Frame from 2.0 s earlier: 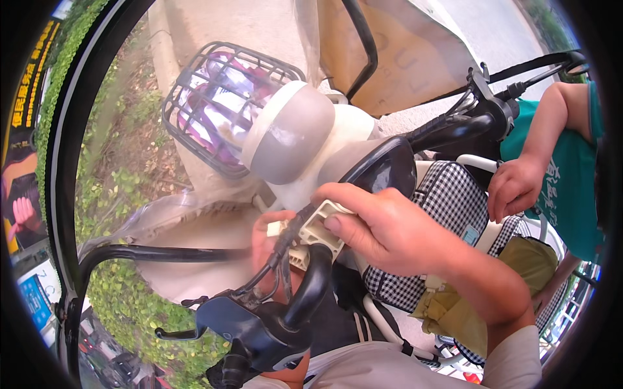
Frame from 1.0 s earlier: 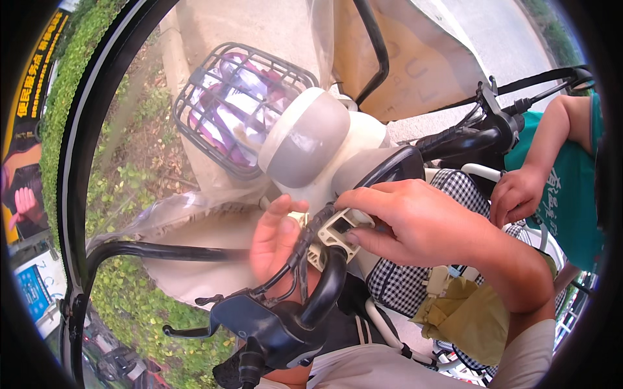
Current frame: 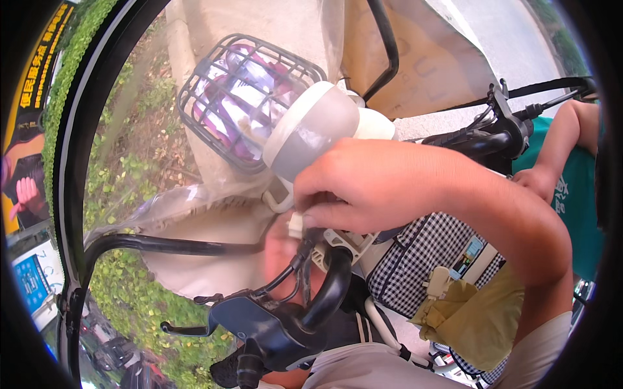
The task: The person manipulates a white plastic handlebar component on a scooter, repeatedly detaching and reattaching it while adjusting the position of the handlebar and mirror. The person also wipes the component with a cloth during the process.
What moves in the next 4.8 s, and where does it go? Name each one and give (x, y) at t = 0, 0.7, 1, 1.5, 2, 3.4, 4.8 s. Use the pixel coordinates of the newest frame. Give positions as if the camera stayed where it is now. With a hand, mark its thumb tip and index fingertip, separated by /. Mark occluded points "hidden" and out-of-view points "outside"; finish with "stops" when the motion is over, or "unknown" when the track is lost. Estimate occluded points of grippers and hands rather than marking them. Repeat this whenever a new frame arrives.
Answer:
white plastic handlebar clamp mount: (341, 243) (344, 240) (342, 241) (339, 241) (323, 250) (322, 246) (318, 237)
right hand: (319, 220)/(321, 210) (300, 214)/(311, 208) (300, 206)/(312, 202) (331, 208)/(322, 203) (329, 242)/(315, 217) (334, 234)/(324, 214) (337, 234)/(326, 217)

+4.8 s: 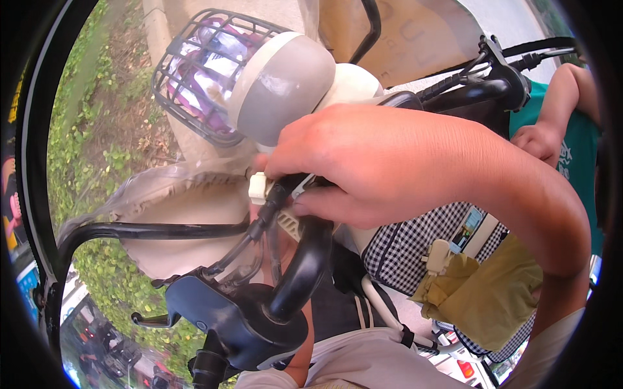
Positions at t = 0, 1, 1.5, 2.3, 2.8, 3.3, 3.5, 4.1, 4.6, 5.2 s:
white plastic handlebar clamp mount: (296, 206) (311, 205) (317, 196) (321, 202) (322, 204) (322, 205) (325, 204) (318, 206) (306, 211) (303, 211)
left hand: (261, 223)/(260, 178) (238, 188)/(255, 184) (238, 201)/(256, 154) (262, 205)/(258, 174) (262, 201)/(257, 180) (269, 208)/(275, 176) (262, 219)/(269, 173) (262, 185)/(268, 179) (244, 199)/(268, 167) (257, 225)/(268, 176)
right hand: (315, 198)/(302, 181) (355, 218)/(316, 176) (355, 212)/(318, 170) (352, 217)/(323, 169) (352, 217)/(325, 169) (350, 221)/(321, 170) (351, 222)/(321, 166) (349, 204)/(323, 169) (336, 209)/(313, 174) (341, 236)/(316, 179)

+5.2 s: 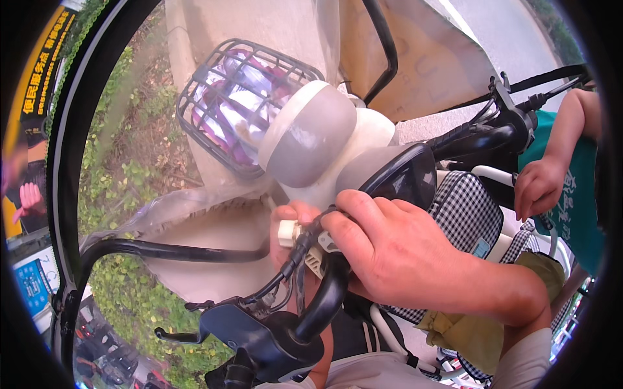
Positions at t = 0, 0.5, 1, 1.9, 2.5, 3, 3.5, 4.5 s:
white plastic handlebar clamp mount: (323, 246) (333, 239) (340, 236) (347, 234) (342, 233) (345, 235) (339, 235) (331, 240)
left hand: (284, 257)/(295, 215) (269, 230)/(294, 208) (290, 241)/(292, 193) (268, 211)/(289, 205) (283, 219)/(270, 202) (268, 223)/(271, 199) (296, 234)/(264, 206) (254, 268)/(289, 266)
right hand: (355, 268)/(337, 220) (358, 262)/(335, 214) (359, 256)/(341, 211) (365, 247)/(363, 250) (349, 236)/(335, 236) (351, 244)/(341, 245) (344, 261)/(337, 250) (339, 264)/(339, 252)

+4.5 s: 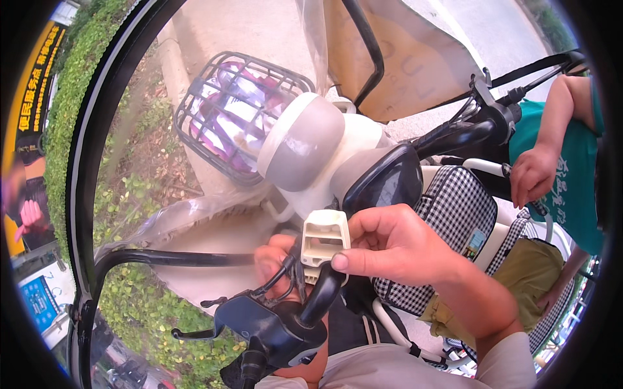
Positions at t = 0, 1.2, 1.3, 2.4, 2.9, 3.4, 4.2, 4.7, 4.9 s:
white plastic handlebar clamp mount: (325, 239) (323, 255) (324, 251) (317, 255) (305, 234) (306, 244) (303, 246) (305, 246) (301, 242)
left hand: (258, 269)/(289, 265) (281, 258)/(293, 248) (281, 257)/(294, 246) (273, 264)/(298, 232) (280, 262)/(290, 234) (264, 274)/(279, 243) (270, 269)/(297, 228) (269, 263)/(289, 233) (275, 265)/(294, 237)
right hand: (334, 259)/(334, 250) (326, 285)/(347, 261) (325, 283)/(348, 260) (348, 295)/(329, 245) (328, 295)/(338, 266) (336, 282)/(339, 248) (309, 272)/(326, 242) (297, 264)/(302, 235) (291, 260)/(294, 232)

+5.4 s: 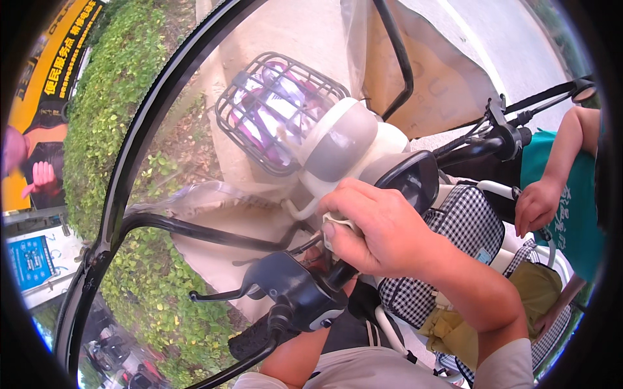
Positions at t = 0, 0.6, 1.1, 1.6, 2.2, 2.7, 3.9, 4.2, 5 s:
white plastic handlebar clamp mount: (338, 230) (326, 199) (318, 207) (310, 195) (313, 204) (306, 213) (323, 213) (333, 217) (341, 227)
left hand: (307, 238)/(319, 213) (284, 243)/(289, 215) (291, 259)/(295, 231) (285, 258)/(275, 224) (302, 228)/(283, 217) (305, 227)/(300, 217) (317, 272)/(320, 247) (321, 270)/(310, 227) (339, 255)/(317, 241)
right hand: (330, 232)/(330, 209) (353, 247)/(334, 232) (352, 259)/(349, 242) (334, 252)/(340, 227) (334, 256)/(347, 237) (329, 254)/(348, 235) (314, 217)/(306, 180) (331, 228)/(324, 201) (346, 201)/(340, 216)

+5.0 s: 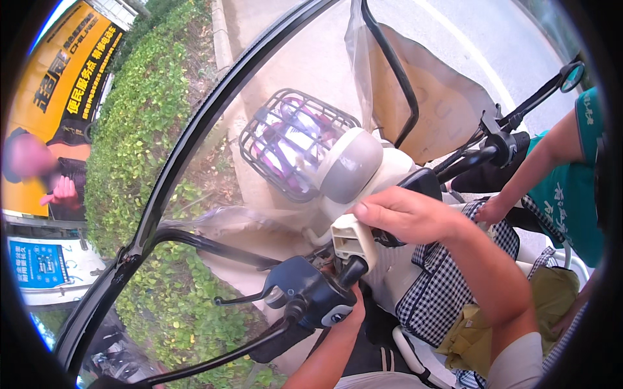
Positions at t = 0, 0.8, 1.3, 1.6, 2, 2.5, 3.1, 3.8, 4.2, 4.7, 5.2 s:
white plastic handlebar clamp mount: (353, 240) (357, 251) (357, 243) (359, 241) (359, 241) (358, 243) (357, 247) (357, 255) (357, 257) (356, 255) (365, 250)
left hand: (353, 269)/(333, 256) (353, 259)/(343, 238) (344, 266)/(347, 243) (335, 272)/(340, 258) (328, 269)/(338, 259) (312, 233)/(335, 235) (301, 229)/(331, 237) (277, 240)/(324, 252) (289, 244)/(341, 257) (297, 246)/(343, 246) (282, 237)/(334, 255)
right hand: (355, 212)/(351, 227) (357, 240)/(346, 230) (362, 271)/(367, 225) (364, 261)/(372, 230) (357, 246)/(367, 233) (345, 287)/(337, 262) (356, 284)/(347, 261) (349, 287)/(350, 272) (349, 289)/(351, 273) (348, 286)/(350, 270) (342, 282)/(354, 264)

